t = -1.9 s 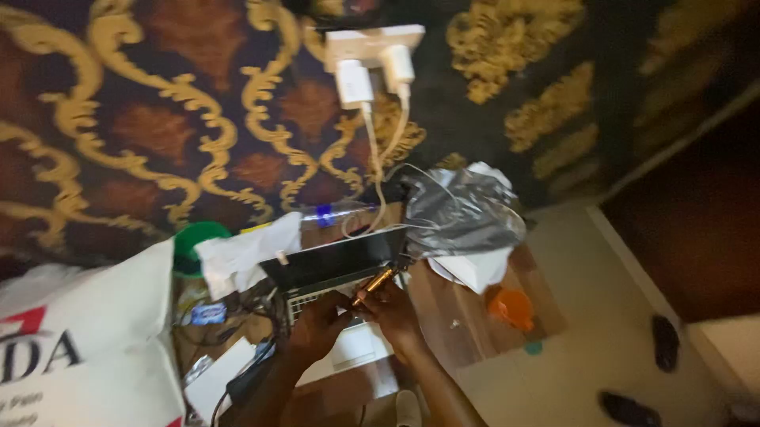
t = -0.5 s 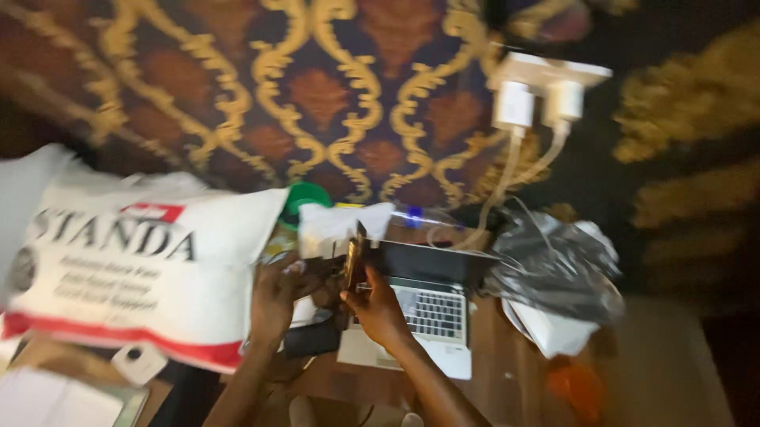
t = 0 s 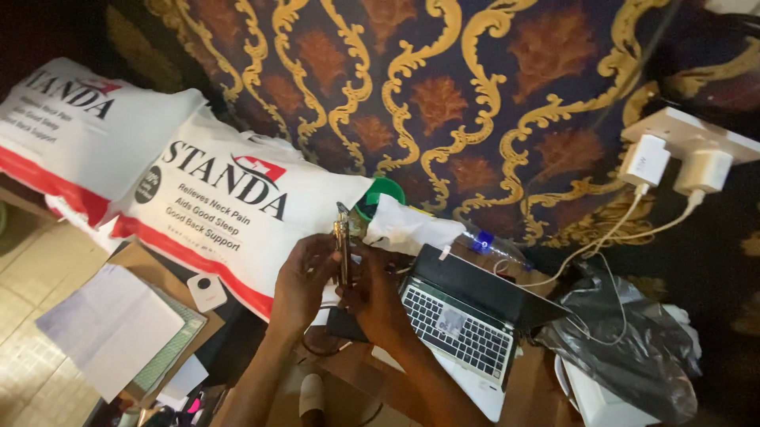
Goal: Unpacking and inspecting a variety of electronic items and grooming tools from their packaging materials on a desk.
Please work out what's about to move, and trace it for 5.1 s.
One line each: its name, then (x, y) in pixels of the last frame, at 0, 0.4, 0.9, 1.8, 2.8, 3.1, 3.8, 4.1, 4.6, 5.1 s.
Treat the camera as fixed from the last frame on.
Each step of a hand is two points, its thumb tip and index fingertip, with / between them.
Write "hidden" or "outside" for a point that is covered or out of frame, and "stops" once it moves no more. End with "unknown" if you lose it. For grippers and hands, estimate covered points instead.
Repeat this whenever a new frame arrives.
gold hair trimmer: (344, 249) (370, 199) (428, 203) (505, 216) (457, 232) (452, 235) (471, 231) (496, 234) (498, 249) (505, 254)
left hand: (338, 256)/(332, 242) (366, 239)/(346, 196) (387, 202)/(423, 162) (479, 223)/(501, 204) (470, 243)/(445, 233) (462, 244)/(463, 220) (532, 256)/(514, 205) (504, 215)/(535, 206) (490, 188)/(558, 202) (493, 204)/(530, 198)
right hand: (342, 291)/(351, 249) (355, 280)/(372, 221) (402, 283)/(387, 264) (454, 282)/(481, 293) (441, 271)/(472, 236) (452, 266)/(459, 241) (506, 246)/(470, 234) (511, 269)/(474, 300) (499, 313)/(492, 255) (515, 293)/(467, 247)

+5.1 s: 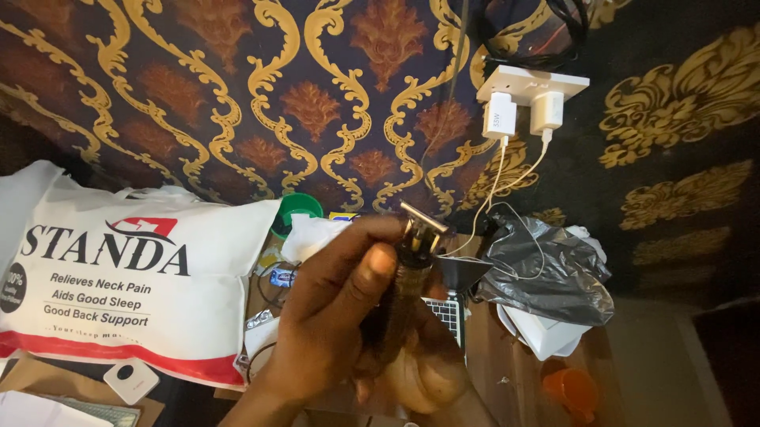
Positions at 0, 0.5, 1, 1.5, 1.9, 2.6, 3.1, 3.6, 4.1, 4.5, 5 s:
gold hair trimmer: (405, 287) (406, 259) (401, 258) (373, 265) (365, 251) (358, 267) (357, 262) (344, 263) (356, 266) (390, 257) (384, 249)
left hand: (375, 253)/(410, 233) (399, 265)/(412, 238) (381, 251)/(405, 235) (412, 275)/(374, 225) (367, 245)/(385, 236) (408, 270)/(396, 246) (405, 264)/(382, 191) (349, 269)/(364, 222) (350, 264)/(371, 207) (405, 291)/(394, 223) (407, 266)/(386, 206)
right hand: (424, 318)/(375, 284) (430, 245)/(438, 217) (447, 225)/(429, 213) (395, 317)/(402, 243) (379, 316)/(398, 231) (372, 322)/(385, 233) (367, 315)/(388, 231) (368, 309)/(393, 232) (395, 309)/(379, 228) (406, 276)/(358, 272) (387, 289)/(414, 225)

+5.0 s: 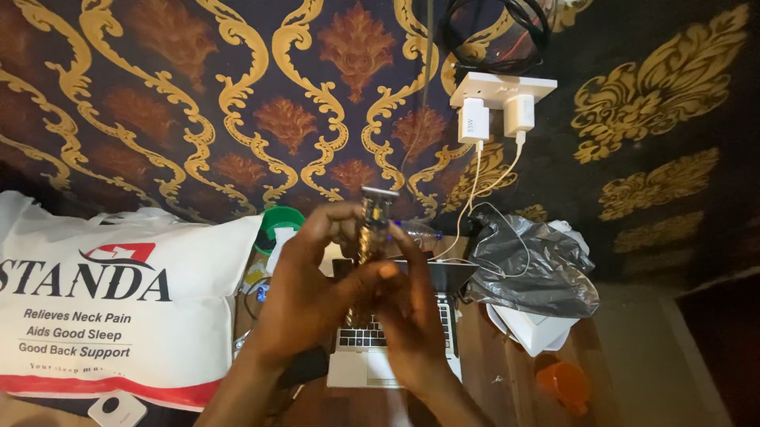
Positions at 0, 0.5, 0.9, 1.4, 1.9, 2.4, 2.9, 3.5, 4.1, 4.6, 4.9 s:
gold hair trimmer: (368, 255) (342, 239) (365, 257) (367, 251) (373, 249) (372, 246) (368, 246) (370, 246) stops
left hand: (392, 271)/(367, 213) (360, 230)/(339, 198) (384, 264)/(357, 209) (391, 257)/(360, 203) (397, 250)/(365, 198) (398, 248)/(364, 198) (393, 246)/(360, 199) (395, 247)/(364, 199) (397, 246)/(365, 200) (398, 242)/(366, 198) (402, 245)/(372, 200)
right hand: (374, 294)/(397, 230) (356, 324)/(367, 265) (373, 335)/(362, 298) (368, 333)/(371, 288) (372, 326)/(384, 291) (374, 327)/(381, 283) (370, 325)/(383, 292) (374, 324)/(390, 294) (372, 323)/(387, 288) (378, 325)/(391, 293) (379, 326)/(391, 289)

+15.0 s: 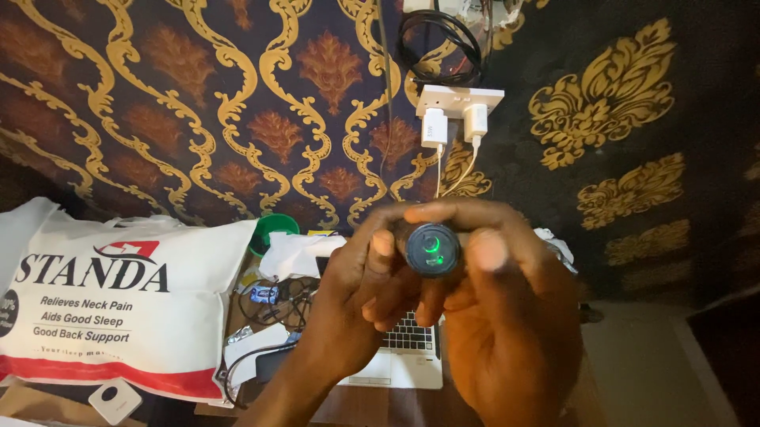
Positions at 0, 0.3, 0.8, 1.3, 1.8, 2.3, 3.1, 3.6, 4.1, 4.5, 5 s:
left hand: (378, 229)/(428, 226) (376, 228)/(421, 223) (378, 231)/(424, 236) (407, 241)/(416, 231) (389, 240)/(412, 231) (404, 262)/(417, 235) (403, 254)/(407, 229) (398, 237)/(415, 233) (405, 240)/(412, 229) (393, 234)/(420, 238) (406, 240)/(409, 229)
right hand: (495, 235)/(430, 216) (456, 235)/(423, 214) (439, 233)/(421, 222) (436, 235)/(410, 222) (441, 235)/(414, 227) (551, 232)/(416, 224) (441, 236)/(420, 225) (457, 235)/(421, 221) (519, 235)/(445, 224) (522, 235)/(434, 220) (474, 237)/(438, 222)

